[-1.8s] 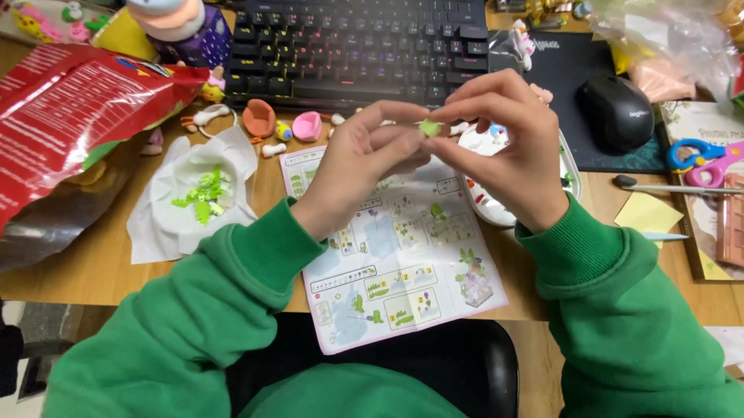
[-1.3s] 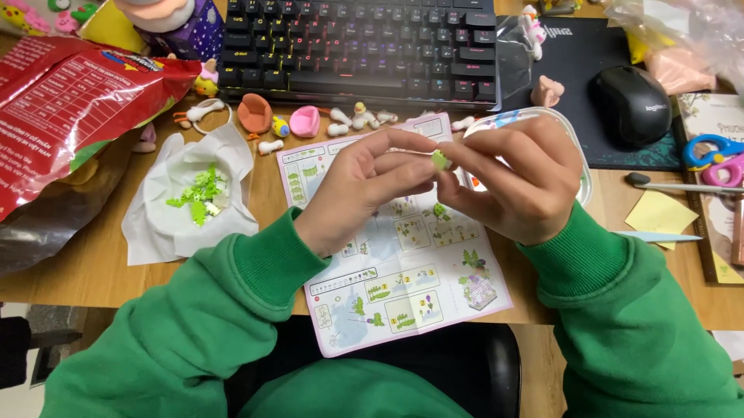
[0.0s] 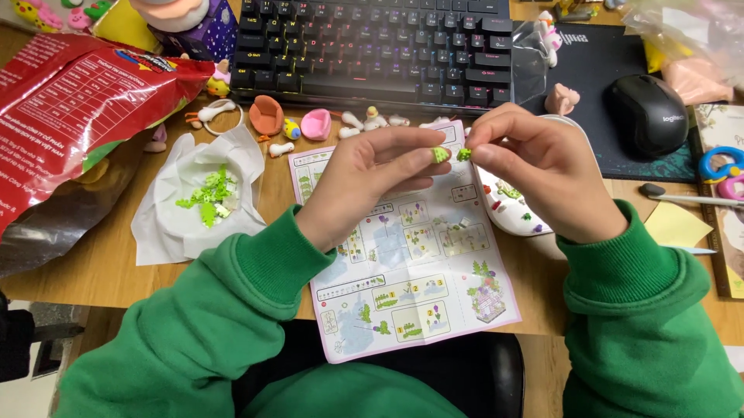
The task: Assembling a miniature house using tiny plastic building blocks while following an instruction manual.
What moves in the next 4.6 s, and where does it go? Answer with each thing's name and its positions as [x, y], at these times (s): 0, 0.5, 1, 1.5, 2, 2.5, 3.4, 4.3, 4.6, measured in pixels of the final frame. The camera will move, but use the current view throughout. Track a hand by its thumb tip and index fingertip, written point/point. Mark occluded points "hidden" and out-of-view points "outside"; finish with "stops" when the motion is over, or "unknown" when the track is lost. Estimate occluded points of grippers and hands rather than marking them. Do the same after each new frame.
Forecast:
small bright green leaf brick: [464, 154] [450, 159] [446, 157] [443, 153] [453, 157] [457, 158] [449, 160] hidden hidden
left hand: [427, 156]/[443, 139] [433, 160]/[445, 142] [431, 158]/[442, 139] [434, 164]/[440, 137] [441, 175]/[444, 147] [440, 171]/[451, 142] [439, 169]/[446, 145] [431, 155]/[443, 137] [433, 158]/[439, 139]
right hand: [476, 149]/[470, 150] [459, 152]/[455, 160] [454, 151]/[451, 159] [450, 159]/[452, 151] [463, 156]/[461, 153] [468, 154]/[460, 160] [459, 157]/[457, 152] [470, 248]/[453, 239] [462, 248]/[447, 241]

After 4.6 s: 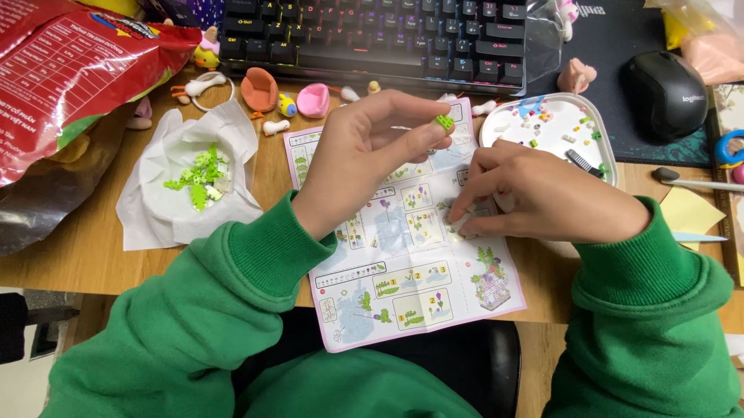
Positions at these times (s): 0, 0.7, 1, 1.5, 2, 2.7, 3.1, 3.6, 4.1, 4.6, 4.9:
light green block assembly: [444, 123] [456, 143] [456, 149] [451, 142] [450, 132] [455, 142] [454, 140] [457, 148] [448, 171] [426, 170] [413, 196]
tiny white brick: [456, 228] [468, 142] [465, 148] [460, 141] hidden hidden hidden hidden hidden hidden hidden
left hand: [439, 134]/[446, 114] [449, 152]/[458, 131] [449, 158]/[456, 137] [447, 147]/[453, 122] [443, 140]/[446, 116] [445, 143]/[449, 120] [432, 132]/[442, 114] [438, 145]/[444, 141] [316, 172]/[327, 164] [362, 194]/[356, 155] [353, 193]/[359, 169]
right hand: [465, 232]/[449, 224] [476, 146]/[469, 132] [472, 151]/[463, 136] [467, 142]/[459, 125] [460, 132]/[452, 113] [463, 147]/[462, 119] [470, 145]/[466, 139] [452, 165]/[464, 135] [442, 184]/[448, 158] [425, 186]/[426, 157] [415, 208]/[415, 187]

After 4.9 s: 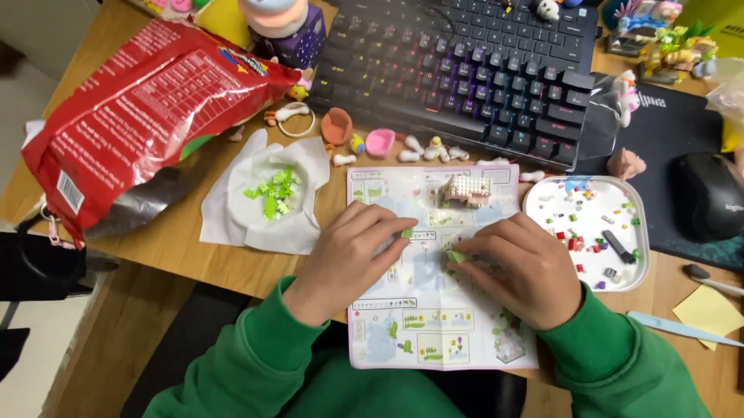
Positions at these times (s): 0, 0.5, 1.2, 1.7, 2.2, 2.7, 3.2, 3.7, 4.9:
light green block assembly: [456, 255] [429, 261] [418, 260] [417, 259] [416, 258] [414, 258] [407, 248] [406, 208] [402, 212]
small pale green block section: [407, 233] [421, 263] [413, 263] [412, 261] [412, 260] hidden hidden hidden hidden
left hand: [403, 241]/[413, 221] [418, 271]/[428, 251] [413, 273]/[419, 251] [414, 273]/[411, 253] [413, 275]/[419, 249] [417, 277]/[412, 255] [415, 271]/[403, 237] [412, 229]/[397, 204] [380, 281]/[371, 270]
right hand: [456, 266]/[459, 248] [428, 270]/[438, 253] [428, 267]/[423, 249] [430, 266]/[424, 246] [429, 262]/[425, 246] [441, 260]/[440, 247] [494, 232]/[492, 226] [505, 225]/[506, 221] [474, 216]/[491, 198]

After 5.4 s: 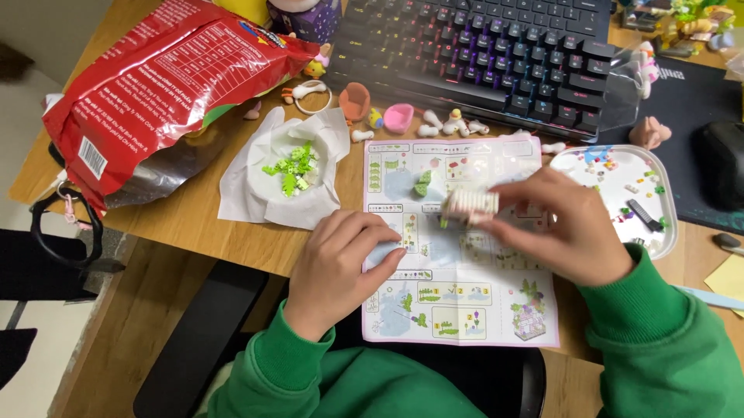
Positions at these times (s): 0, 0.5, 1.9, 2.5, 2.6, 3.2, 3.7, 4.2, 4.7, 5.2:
white and pink miniature block house: [470, 207] [444, 245] [449, 247] [447, 243] [444, 241] stops
left hand: [399, 249]/[393, 242] [400, 246]/[394, 240] [442, 268]/[433, 230] [440, 262]/[438, 233] [439, 261]/[437, 231] [434, 258]/[438, 227] stops
right hand: [487, 231]/[490, 193] [470, 261]/[462, 227] [475, 274]/[456, 261] [540, 229]/[537, 221] [538, 238]/[536, 228] [529, 256]/[529, 236] [508, 263]/[508, 250] [496, 259]/[498, 245] [503, 232]/[498, 220] [512, 266]/[497, 249]

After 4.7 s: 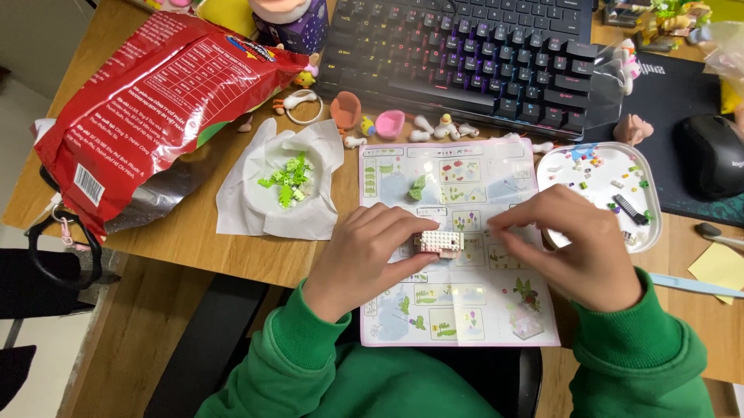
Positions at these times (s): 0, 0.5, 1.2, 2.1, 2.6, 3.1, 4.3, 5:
tiny white brick: hidden hidden [517, 237] [486, 242] [462, 234] [458, 234] [468, 231] [472, 229]
right hand: [499, 235]/[493, 225] [508, 266]/[493, 250] [532, 245]/[530, 230] [493, 249]/[493, 233] [469, 235]/[463, 233] [471, 239]/[461, 231] [476, 237]/[473, 225] [478, 236]/[477, 226]

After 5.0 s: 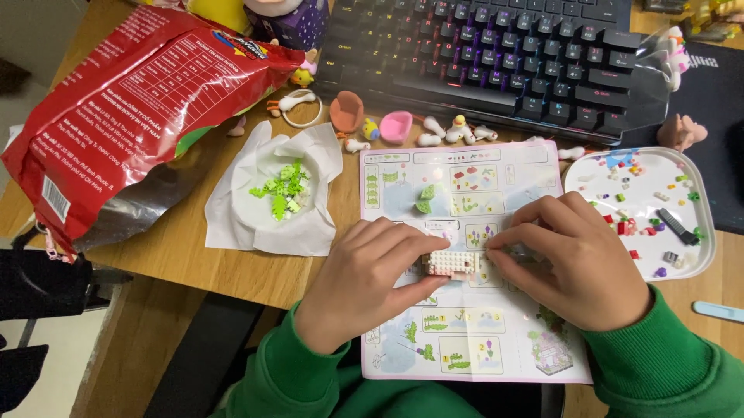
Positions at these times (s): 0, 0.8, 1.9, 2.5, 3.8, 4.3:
white and pink miniature block house: [451, 265] [453, 266] [457, 274] [456, 276] [462, 280] [463, 275]
tiny white brick: [486, 248] [492, 251] [481, 267] [476, 269] [480, 271] hidden
left hand: [448, 278]/[442, 249] [446, 279]/[444, 253] [451, 287]/[450, 258] [453, 287]/[453, 260] [461, 296]/[463, 261] [459, 291]/[461, 258]
right hand: [493, 257]/[492, 245] [500, 257]/[497, 246] [491, 273]/[484, 262] [491, 274]/[481, 265] [490, 275]/[486, 268] [501, 267]/[497, 260]

